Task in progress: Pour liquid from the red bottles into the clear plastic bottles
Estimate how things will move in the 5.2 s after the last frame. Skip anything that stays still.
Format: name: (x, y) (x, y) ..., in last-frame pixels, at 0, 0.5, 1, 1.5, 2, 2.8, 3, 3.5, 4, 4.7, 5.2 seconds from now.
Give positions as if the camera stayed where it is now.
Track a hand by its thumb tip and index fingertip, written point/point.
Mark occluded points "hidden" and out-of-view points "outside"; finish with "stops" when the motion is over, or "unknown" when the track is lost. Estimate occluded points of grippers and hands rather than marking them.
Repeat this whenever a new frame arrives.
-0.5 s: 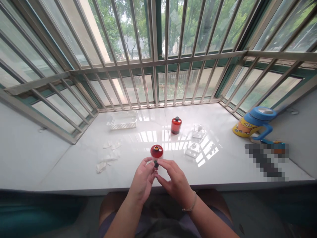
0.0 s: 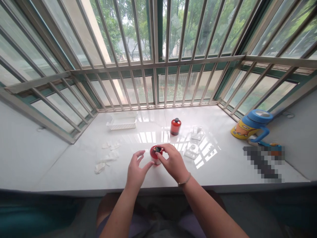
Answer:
red bottle: (156, 155) (156, 154) (157, 154) (157, 154) (157, 154) (157, 154) (156, 155) (171, 143) (174, 137) stops
clear square plastic bottle: (191, 151) (191, 151) (191, 151) (191, 151) (191, 151) (191, 151) (191, 151) (191, 151) (191, 152) (162, 164) (161, 165)
small black cap: (158, 149) (156, 149) (155, 149) (156, 149) (156, 150) (156, 150) (156, 149) (170, 139) (175, 131) stops
white pump top: (110, 157) (110, 157) (110, 157) (110, 157) (110, 157) (110, 157) (110, 157) (110, 157) (110, 157) (109, 158) (147, 158)
left hand: (153, 160)/(144, 152) (160, 158)/(158, 145) (162, 157)/(157, 145) (162, 158)/(157, 145) (162, 158)/(156, 145) (163, 157)/(156, 145) (162, 158)/(156, 146) (176, 147)/(166, 135) (135, 152)/(135, 146) (108, 159)/(112, 155) (143, 161)/(150, 155)
right hand: (160, 154)/(158, 148) (157, 153)/(154, 146) (161, 155)/(164, 145) (162, 158)/(165, 147) (162, 165)/(161, 155) (162, 155)/(161, 148) (160, 153)/(160, 149) (180, 151)/(182, 148) (187, 153)/(192, 145) (162, 170)/(162, 160) (162, 170)/(162, 159)

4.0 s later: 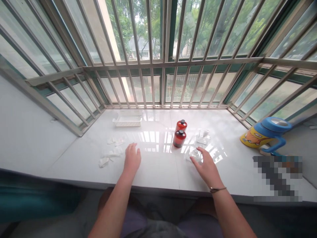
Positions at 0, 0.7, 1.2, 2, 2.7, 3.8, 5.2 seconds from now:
clear square plastic bottle: (195, 155) (164, 165) (163, 166) (163, 163) (165, 166) (165, 167) (204, 151)
white pump top: (115, 154) (112, 154) (150, 157) (159, 160) (164, 162) (164, 163) (207, 147)
left hand: (138, 150)/(138, 144) (112, 155)/(115, 151) (146, 160)/(153, 155) (166, 179)/(175, 175) (166, 171)/(163, 155) (164, 170)/(162, 156) (131, 176)/(140, 173)
right hand: (191, 157)/(197, 149) (164, 171)/(164, 161) (164, 171)/(164, 160) (164, 170)/(164, 161) (172, 174)/(174, 156) (167, 168)/(172, 157) (213, 167)/(215, 167)

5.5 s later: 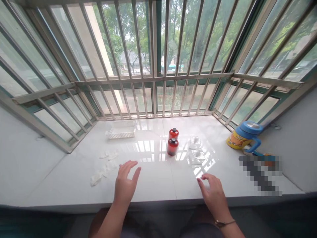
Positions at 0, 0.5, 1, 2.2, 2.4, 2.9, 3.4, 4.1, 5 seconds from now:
red bottle: (172, 147) (172, 147) (172, 147) (172, 145) (172, 139) (173, 135) stops
red bottle: (173, 134) (173, 134) (173, 133) (138, 164) (139, 162) (141, 160) (141, 161) (138, 166) (135, 168)
clear square plastic bottle: (195, 157) (195, 157) (195, 157) (195, 157) (195, 157) (195, 157) (195, 156) (194, 154) (192, 146)
clear square plastic bottle: (194, 145) (194, 145) (194, 145) (194, 145) (194, 145) (194, 143) (177, 149) (160, 163) (165, 173)
small black cap: (173, 141) (173, 141) (173, 141) (174, 138) (173, 133) (174, 129) stops
small black cap: (174, 130) (174, 130) (172, 128) (135, 158) (137, 157) (139, 155) (139, 156) (135, 162) (132, 162)
white pump top: (198, 153) (198, 153) (198, 153) (198, 153) (198, 153) hidden hidden (197, 149) (194, 141)
white pump top: (196, 140) (196, 140) (196, 140) (196, 140) (196, 140) (188, 142) (178, 144) (160, 159) (165, 170)
left hand: (139, 168)/(139, 165) (173, 132)/(170, 128) (175, 130)/(173, 129) (139, 160)/(135, 156) (146, 162)/(137, 153) (146, 160)/(140, 152) (146, 160)/(140, 152) (144, 166)/(138, 157) (144, 173)/(135, 161)
right hand: (198, 181)/(202, 179) (195, 177)/(198, 173) (197, 177)/(198, 174) (173, 156)/(169, 145) (173, 150)/(169, 141) (193, 139)/(194, 136) (178, 147)/(178, 143) (193, 161)/(195, 151) (163, 180)/(165, 165)

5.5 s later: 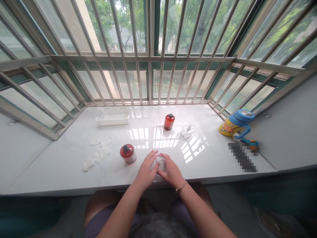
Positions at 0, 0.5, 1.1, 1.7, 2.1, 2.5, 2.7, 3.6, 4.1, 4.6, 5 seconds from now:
white pump top: (158, 160) (156, 161) (157, 161) (156, 161) (156, 161) (155, 157) (154, 156) (151, 158) (96, 148) (101, 153) (99, 154)
left hand: (157, 164)/(160, 157) (161, 166)/(153, 162) (161, 170)/(155, 159) (163, 173)/(155, 157) (158, 164)/(159, 157) (156, 159)/(154, 155) (155, 159)/(154, 154) (153, 161)/(151, 154) (98, 150)/(97, 145) (104, 150)/(102, 148) (124, 151)/(123, 141)

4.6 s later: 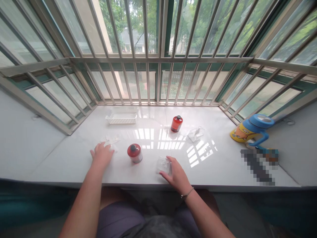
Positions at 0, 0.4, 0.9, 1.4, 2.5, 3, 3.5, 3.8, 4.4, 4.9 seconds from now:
red bottle: (135, 153) (135, 153) (145, 154) (146, 153) (146, 153) (146, 153) (146, 153) (139, 160) (173, 183) (186, 179)
small black cap: (133, 148) (133, 148) (143, 148) (144, 148) (126, 156) (130, 162) stops
left hand: (113, 148)/(111, 145) (131, 149)/(131, 140) (145, 152)/(140, 148) (148, 152)/(144, 145) (123, 157)/(128, 154) (135, 160)/(132, 151) (153, 157)/(145, 146) (149, 164)/(137, 152) (179, 206)/(165, 168) (164, 175)/(160, 154)
right hand: (162, 172)/(166, 157) (162, 171)/(166, 157) (162, 172)/(166, 157) (162, 172)/(167, 157) (162, 172)/(166, 157) (162, 172)/(167, 157) (161, 171)/(167, 154) (163, 175)/(172, 156) (165, 190)/(178, 170) (177, 184)/(190, 168)

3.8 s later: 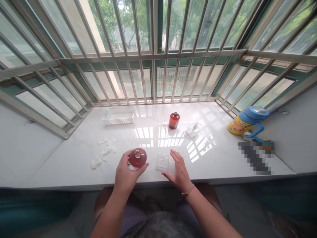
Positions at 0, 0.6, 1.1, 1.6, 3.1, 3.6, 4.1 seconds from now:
red bottle: (137, 159) (172, 180) (185, 175) (182, 172) (178, 169) stops
clear square plastic bottle: (162, 162) (162, 162) (161, 162) (155, 165) (155, 175) stops
left hand: (147, 163)/(135, 152) (179, 202)/(163, 166) (164, 172)/(158, 152) (160, 173)/(154, 157) (162, 185)/(157, 163) stops
right hand: (162, 172)/(171, 153) (164, 187)/(176, 166) (176, 181)/(189, 164) (181, 179)/(184, 162) (189, 174)/(173, 159) (190, 173)/(173, 158) (190, 171)/(172, 158)

